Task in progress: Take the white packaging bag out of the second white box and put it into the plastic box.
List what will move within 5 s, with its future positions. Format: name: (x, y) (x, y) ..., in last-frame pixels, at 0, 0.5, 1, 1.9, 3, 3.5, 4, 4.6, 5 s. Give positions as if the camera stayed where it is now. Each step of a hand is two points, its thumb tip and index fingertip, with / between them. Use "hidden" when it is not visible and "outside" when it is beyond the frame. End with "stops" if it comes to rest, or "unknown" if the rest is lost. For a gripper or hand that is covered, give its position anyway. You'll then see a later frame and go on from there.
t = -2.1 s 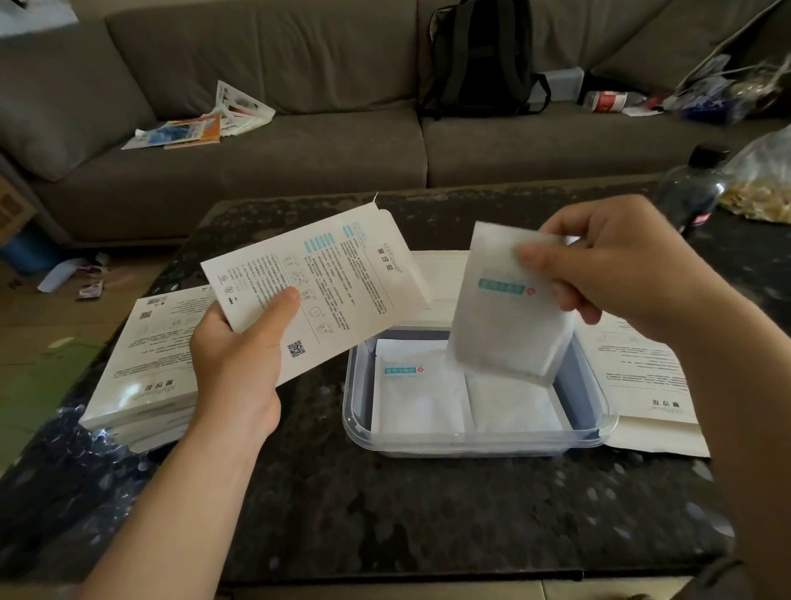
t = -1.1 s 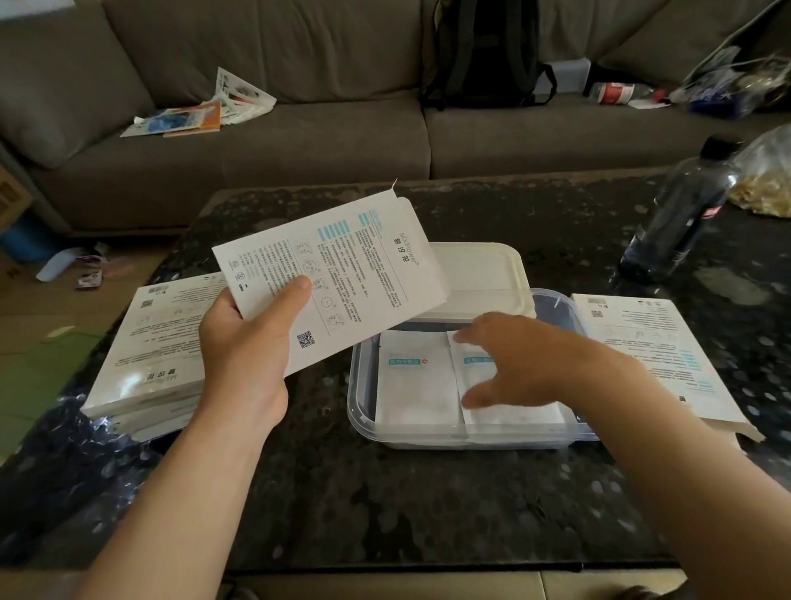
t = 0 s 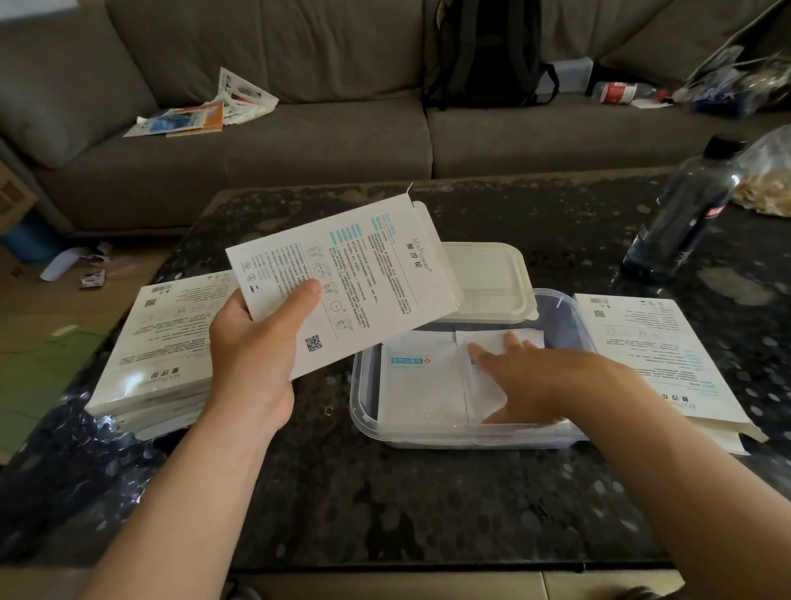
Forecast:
white printed cardboard box: (344, 282) (377, 290) (386, 308) (377, 297) (291, 261) (289, 261) (293, 259) (297, 260) (303, 262)
white sachet with teal label: (501, 379) (523, 386) stops
white sachet with teal label: hidden hidden hidden (500, 292) (473, 279) (441, 354) (437, 368) (431, 375) (425, 376)
left hand: (312, 285)/(300, 266) (349, 291)/(336, 270) (352, 308)/(343, 281) (342, 299)/(333, 271) (269, 267)/(244, 252) (269, 266)/(244, 250) (272, 265)/(247, 252) (275, 264)/(253, 251) (281, 267)/(259, 252)
right hand: (477, 421)/(465, 337) (507, 269)/(489, 259) (476, 287)/(453, 275) (461, 284)/(445, 266) (519, 276)/(492, 268) (463, 318)/(470, 332) (444, 335)/(450, 324) (450, 418)/(420, 346) (441, 422)/(410, 351)

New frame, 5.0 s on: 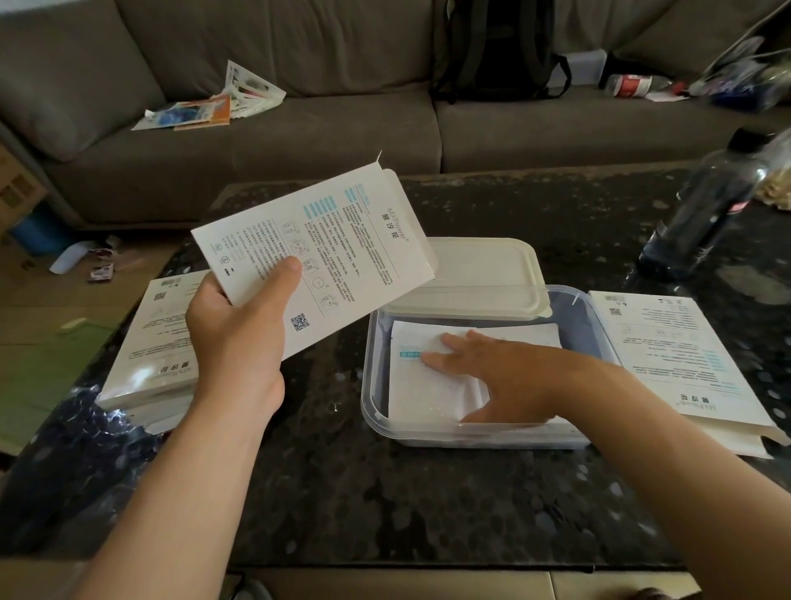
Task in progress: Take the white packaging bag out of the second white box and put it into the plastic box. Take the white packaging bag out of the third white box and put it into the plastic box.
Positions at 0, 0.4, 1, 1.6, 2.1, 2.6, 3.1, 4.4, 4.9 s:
white printed cardboard box: (314, 256) (317, 257) (331, 256) (408, 288) (574, 321) (720, 341) (685, 355) stops
white printed cardboard box: (154, 338) (154, 338) (154, 338) (154, 338) (154, 338) (154, 338) (154, 338) (170, 332) (168, 338)
left hand: (292, 261)/(270, 245) (294, 263)/(273, 249) (306, 262)/(291, 245) (368, 294)/(364, 264) (480, 268)/(492, 271) (531, 382)/(515, 342) (547, 405)/(523, 347) (267, 339)/(210, 287) (250, 335)/(200, 293)
right hand: (452, 420)/(421, 347) (426, 416)/(398, 351) (467, 382)/(469, 337) (582, 258)/(558, 255) (692, 250)/(665, 261) outside (786, 380)/(780, 402) (421, 302)/(419, 309) (420, 315)/(418, 316)

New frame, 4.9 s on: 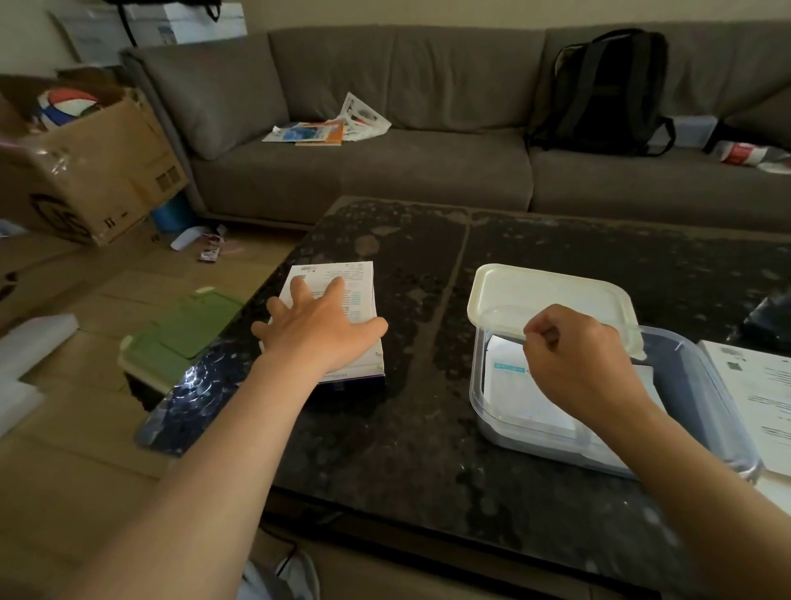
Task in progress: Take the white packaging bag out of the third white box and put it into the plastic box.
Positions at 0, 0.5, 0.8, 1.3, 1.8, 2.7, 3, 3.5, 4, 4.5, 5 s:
white printed cardboard box: (331, 307) (425, 300) (523, 304) (531, 319) (521, 299) (512, 289) (512, 290) (481, 282) (471, 276) (482, 276) (481, 283)
left hand: (379, 320)/(339, 279) (473, 325)/(423, 253) (587, 355)/(527, 260) (504, 308)/(501, 296) (516, 304)/(491, 275) (541, 331)/(519, 273) (541, 310)/(514, 266) (483, 286)/(474, 261) (473, 282)/(468, 256) (477, 281)/(472, 256) (485, 288)/(475, 262)
right hand: (532, 329)/(528, 330) (505, 309)/(504, 300) (546, 306)/(532, 287) (581, 301)/(575, 277) (549, 305)/(574, 315) (563, 312)/(566, 338) (567, 316)/(561, 337) (624, 301)/(625, 305) (639, 269)/(615, 313) (582, 308)/(560, 299) (567, 325)/(565, 298)

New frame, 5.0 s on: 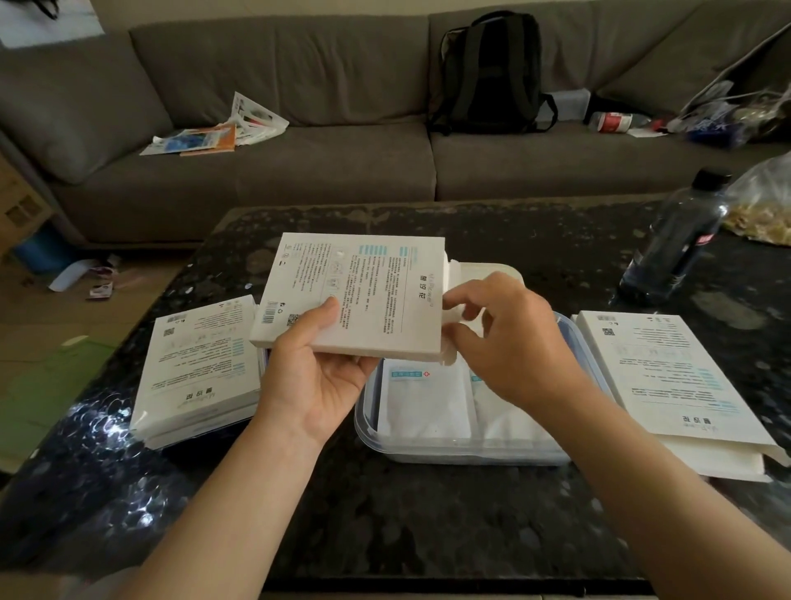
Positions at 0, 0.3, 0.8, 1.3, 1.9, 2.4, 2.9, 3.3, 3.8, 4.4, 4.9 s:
left hand: (346, 304)/(340, 274) (352, 308)/(348, 272) (337, 302)/(337, 275) (340, 303)/(336, 275) (343, 304)/(339, 275) (333, 299)/(332, 273) (325, 297)/(337, 274) (332, 295)/(330, 267) (352, 304)/(346, 267) (354, 305)/(348, 266) (365, 310)/(353, 261)
right hand: (441, 326)/(436, 298) (456, 316)/(438, 308) (506, 287)/(502, 300) (448, 324)/(446, 299) (460, 312)/(463, 308) (457, 315)/(446, 306) (446, 316)/(426, 331) (500, 250)/(485, 248) (474, 290)/(469, 284) (460, 303)/(444, 296) (455, 322)/(437, 303)

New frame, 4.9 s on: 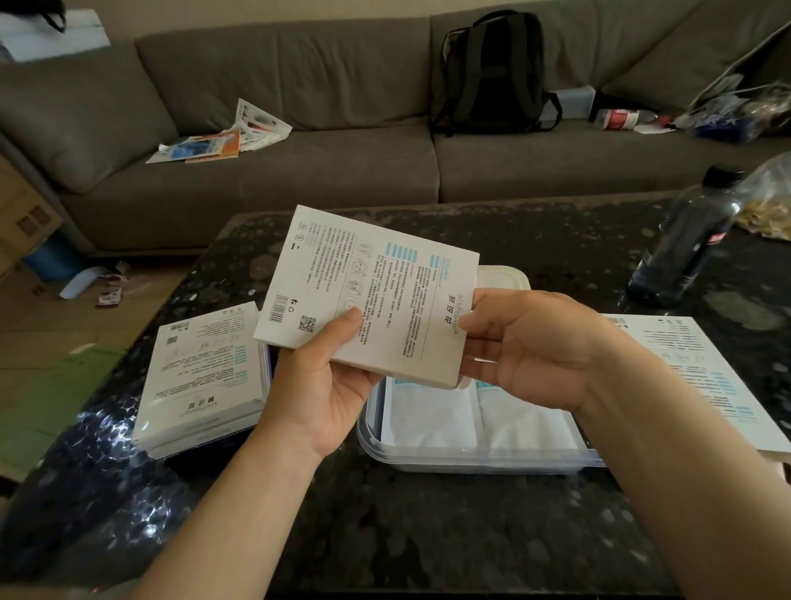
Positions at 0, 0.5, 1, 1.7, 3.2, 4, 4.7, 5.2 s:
white printed cardboard box: (371, 294) (398, 293) (400, 321) (380, 319) (330, 287) (359, 299) (364, 304) (364, 303)
white sachet with teal label: hidden hidden hidden (499, 289) (527, 368) (514, 402) stops
left hand: (366, 318)/(354, 267) (360, 314)/(364, 277) (365, 320)/(365, 301) (345, 316)/(348, 297) (303, 289)/(295, 278) (327, 297)/(325, 284) (332, 302)/(330, 288) (334, 301)/(330, 287)
right hand: (459, 328)/(440, 309) (459, 313)/(458, 312) (467, 305)/(492, 318) (517, 230)/(504, 262) (518, 312)/(514, 315) (496, 445)/(469, 364) (463, 421)/(466, 373) (467, 441)/(475, 370)

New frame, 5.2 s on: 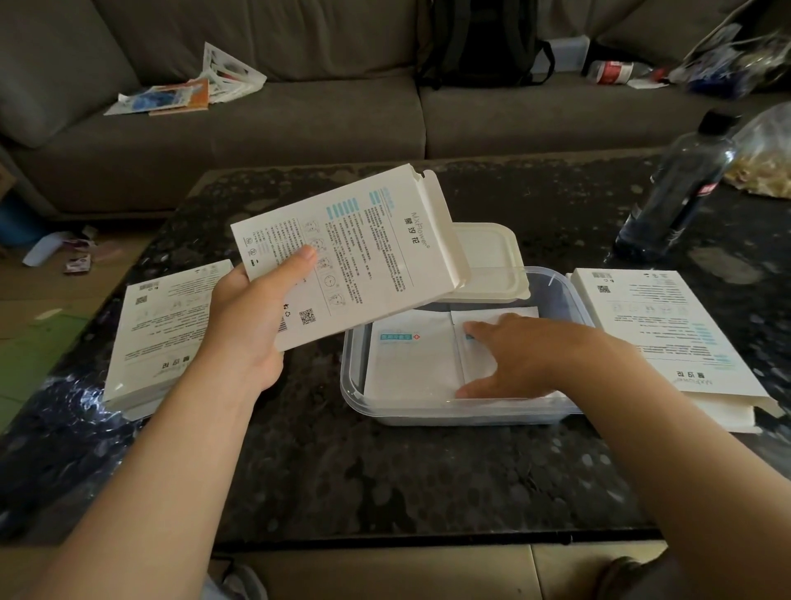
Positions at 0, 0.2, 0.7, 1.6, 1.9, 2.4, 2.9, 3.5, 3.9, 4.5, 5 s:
white printed cardboard box: (346, 256) (347, 256) (350, 256) (365, 265) (366, 267) (374, 272) (363, 262) (327, 262) (294, 244) (281, 237) (283, 234)
white sachet with teal label: hidden hidden hidden hidden hidden hidden (483, 256) (503, 237) (486, 206) (460, 315) (432, 345)
left hand: (313, 253)/(309, 239) (313, 253)/(308, 238) (316, 254)/(312, 238) (334, 258)/(334, 243) (334, 258)/(334, 243) (344, 262)/(340, 243) (331, 255)/(328, 238) (303, 251)/(297, 241) (273, 240)/(256, 231) (259, 235)/(239, 226) (261, 232)/(240, 226)
right hand: (453, 395)/(461, 327) (452, 394)/(464, 325) (467, 397)/(461, 316) (469, 254)/(469, 250) (460, 259)/(451, 258) (446, 274)/(447, 277) (468, 238)/(500, 250) (526, 203)/(548, 132) (556, 229)/(514, 189) (475, 266)/(468, 266) (433, 309)/(441, 291)

